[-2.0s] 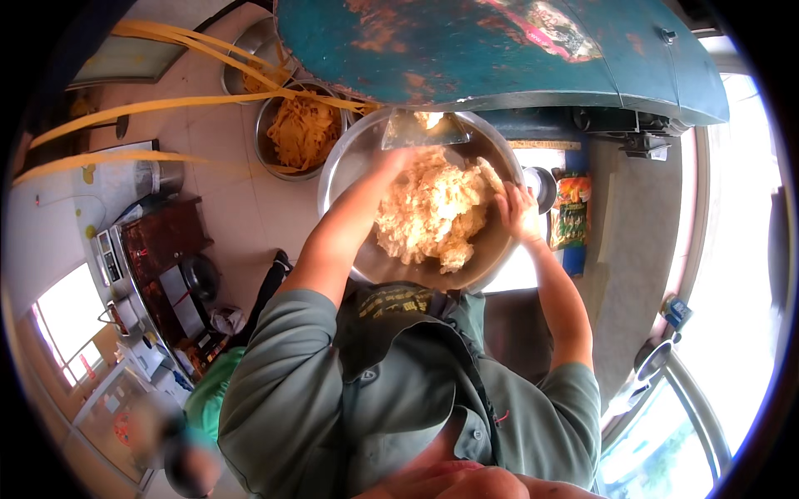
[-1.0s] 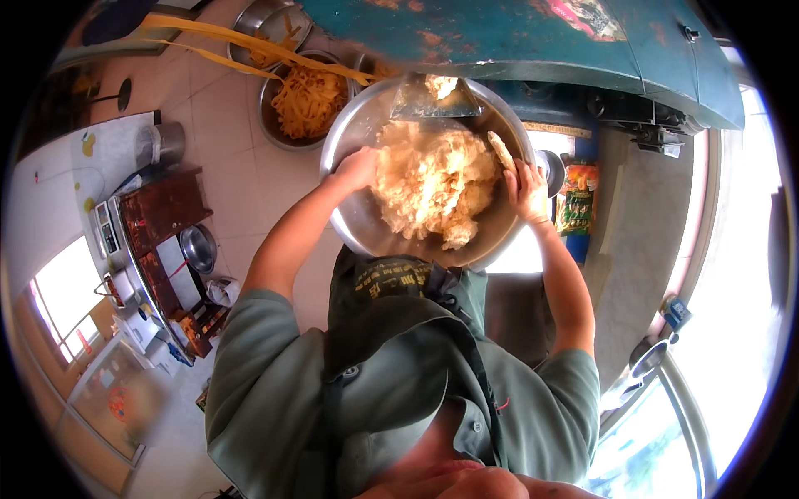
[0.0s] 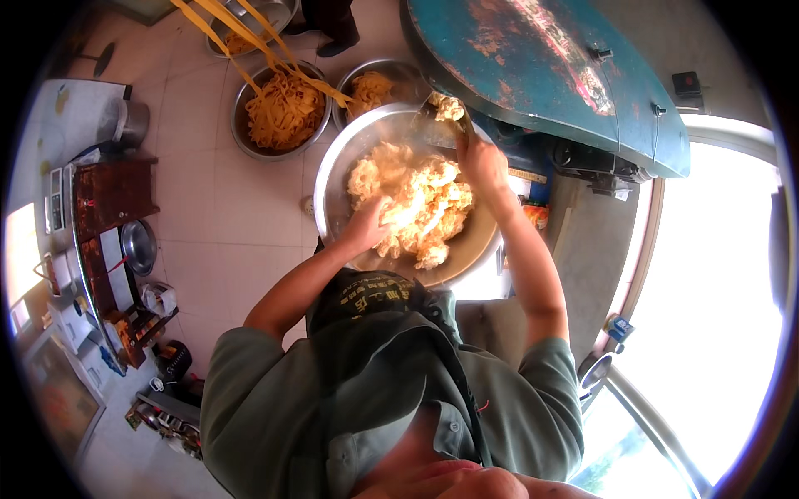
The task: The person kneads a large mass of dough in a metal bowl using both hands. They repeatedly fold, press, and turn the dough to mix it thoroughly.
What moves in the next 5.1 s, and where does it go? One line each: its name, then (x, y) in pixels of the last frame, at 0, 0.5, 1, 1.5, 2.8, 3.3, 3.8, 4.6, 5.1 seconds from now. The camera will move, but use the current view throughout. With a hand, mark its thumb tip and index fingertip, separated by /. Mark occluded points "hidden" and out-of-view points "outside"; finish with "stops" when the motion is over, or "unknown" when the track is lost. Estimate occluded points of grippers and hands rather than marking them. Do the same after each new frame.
short wooden stick: (467, 127) (455, 115) (462, 116) (458, 116) (470, 140) (473, 133) (461, 124) (464, 123) (457, 118)
left hand: (395, 229)/(389, 197) (388, 221)/(385, 194) (386, 222)/(391, 214) (372, 232)/(393, 213) (436, 130)/(444, 104) (422, 182)/(413, 163) (399, 182)/(402, 175) (403, 224)/(411, 206) (403, 226)/(406, 207)
right hand: (464, 133)/(462, 120) (449, 118)/(461, 123) (454, 124)/(464, 128) (457, 123)/(456, 113) (475, 148)/(471, 123) (467, 144)/(468, 123) (456, 129)/(463, 119) (464, 132)/(457, 122) (447, 117)/(455, 121)

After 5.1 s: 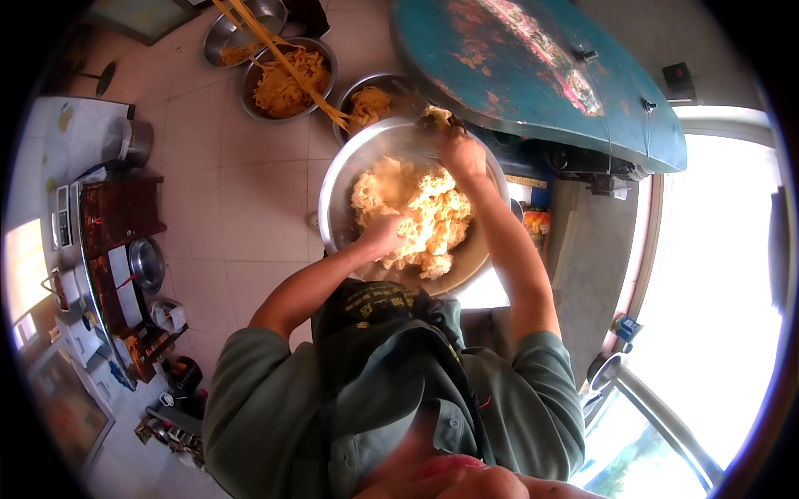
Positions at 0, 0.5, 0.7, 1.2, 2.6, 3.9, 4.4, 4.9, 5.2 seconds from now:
pale yellow dough mass: (415, 216) (416, 216) (415, 216) (423, 223) (415, 219) (413, 218) (412, 218) (407, 230) (409, 237)
short wooden stick: (452, 130) (446, 124) (449, 130) (468, 148) (422, 212) (454, 169) (445, 131) (458, 129) (457, 143)
left hand: (406, 238)/(409, 219) (408, 228)/(403, 208) (407, 223)/(403, 206) (432, 159)/(442, 130) (390, 221)/(388, 206) (382, 216)/(377, 190) (385, 213)/(381, 181) (403, 192)/(400, 176) (440, 168)/(426, 148)
right hand: (442, 129)/(451, 132) (439, 130)/(445, 131) (440, 130)/(446, 129) (470, 153)/(472, 146) (430, 218)/(420, 196) (465, 187)/(456, 168) (440, 133)/(450, 132) (451, 145)/(454, 137) (452, 143)/(457, 141)

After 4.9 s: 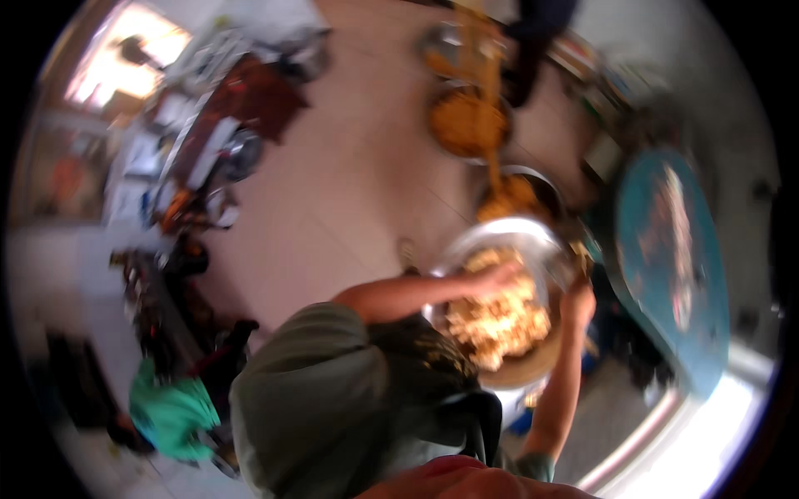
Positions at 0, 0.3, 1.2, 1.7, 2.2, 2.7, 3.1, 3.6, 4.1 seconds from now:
short wooden stick: (583, 268) (578, 279) (581, 279) (577, 288) (582, 285) (584, 270) (590, 272) (580, 260) (569, 248)
left hand: (516, 285)/(522, 272) (554, 288)/(554, 266) (562, 284)/(576, 268) (497, 283)/(507, 270) (513, 288)/(521, 268) (503, 293)/(510, 265) (501, 286)/(518, 273) (505, 270)/(504, 270) (471, 282)/(470, 279)
right hand: (570, 277)/(576, 271) (577, 277)/(578, 277) (581, 278)/(580, 278) (577, 284)/(582, 278) (584, 277)/(583, 269) (580, 270)/(586, 274) (584, 271)/(590, 260) (566, 280)/(575, 277) (570, 248)/(575, 250)

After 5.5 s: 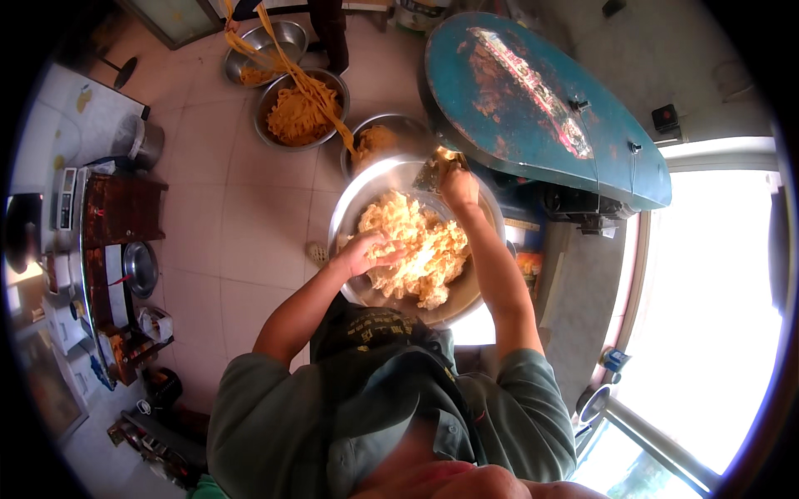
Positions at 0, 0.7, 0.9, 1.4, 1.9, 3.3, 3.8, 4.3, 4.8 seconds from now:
short wooden stick: (447, 167) (460, 178) (457, 163) (467, 157) (461, 166) (475, 240) (473, 203) (465, 175) (467, 178)
left hand: (383, 241)/(388, 239) (418, 243)/(415, 241) (426, 238)/(417, 236) (434, 254)/(428, 227) (435, 250)/(428, 229) (414, 219)/(404, 217) (395, 257)/(391, 239) (385, 259)/(397, 240) (398, 227)/(389, 216)
right hand: (447, 172)/(441, 161) (454, 175)/(454, 156) (457, 165)/(453, 150) (465, 162)/(470, 151) (455, 165)/(457, 157) (483, 255)/(486, 248) (480, 219)/(478, 195) (459, 175)/(463, 161) (458, 179)/(461, 171)

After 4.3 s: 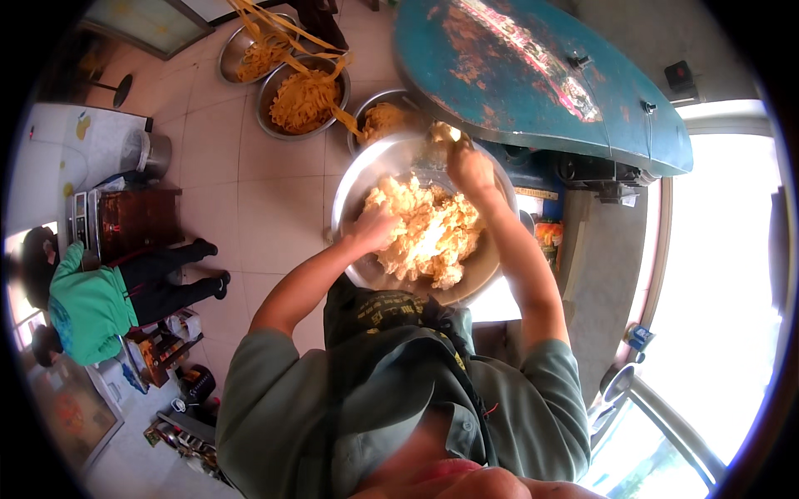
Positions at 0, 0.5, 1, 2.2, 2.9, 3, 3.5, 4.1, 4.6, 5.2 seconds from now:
pale yellow dough mass: (424, 231) (416, 232) (420, 232) (420, 232) (419, 232) (415, 231) (428, 236) (425, 226) (417, 220) (406, 209)
short wooden stick: (459, 146) (460, 149) (462, 153) (444, 146) (452, 142) (454, 148) (454, 143) (499, 210) stops
left hand: (386, 240)/(396, 219) (396, 205)/(386, 194) (398, 208)/(394, 188) (386, 228)/(389, 224) (404, 231)/(421, 215) (405, 230)/(419, 213) (434, 197)/(422, 177) (451, 254)/(462, 250) (455, 242)/(459, 238) (422, 283)/(435, 273)
right hand: (452, 147)/(456, 131) (450, 152)/(455, 142) (454, 149)/(457, 148) (441, 146)/(446, 140) (450, 144)/(454, 148) (446, 146)/(453, 144) (454, 148)/(454, 139) (501, 231)/(508, 224) (497, 233)/(507, 225) (496, 233)/(501, 231)

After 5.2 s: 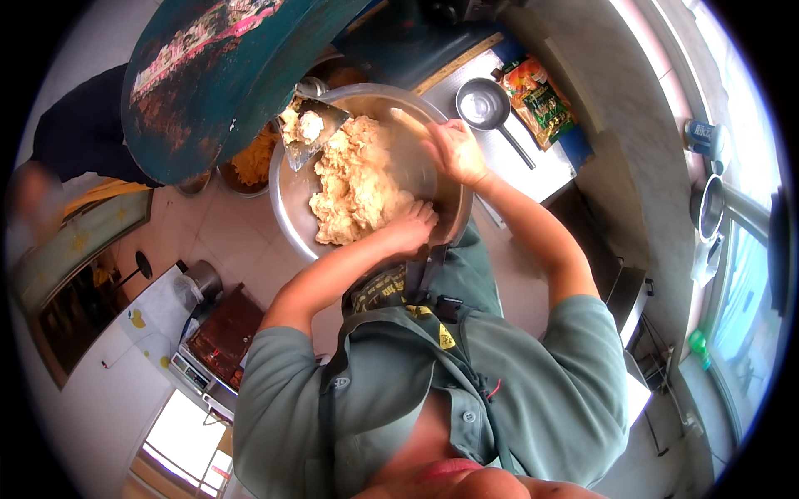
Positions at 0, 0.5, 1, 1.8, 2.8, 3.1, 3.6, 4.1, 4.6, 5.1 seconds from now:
pale yellow dough mass: (357, 182) (361, 190) (355, 178) (351, 182) (352, 186) (353, 183) (353, 186) (353, 199) stops
short wooden stick: (411, 124) (411, 124) (410, 125) (407, 130) (410, 135) (411, 133) (403, 133) (304, 131) (309, 107) (306, 112)
left hand: (427, 229)/(433, 211) (405, 157)/(405, 136) (418, 222)/(421, 215) (408, 238)/(414, 231) (437, 207)/(447, 197) (407, 253)/(420, 250) (408, 244)/(416, 230) (350, 221)/(341, 199) (348, 208)/(338, 190) (346, 205)/(343, 196)
right hand: (427, 144)/(431, 137) (428, 142)/(432, 134) (427, 145)/(430, 136) (423, 149)/(426, 139) (425, 152)/(429, 141) (425, 151)/(428, 143) (418, 149)/(419, 134) (301, 136)/(293, 123) (311, 115)/(310, 104) (310, 123)/(307, 109)

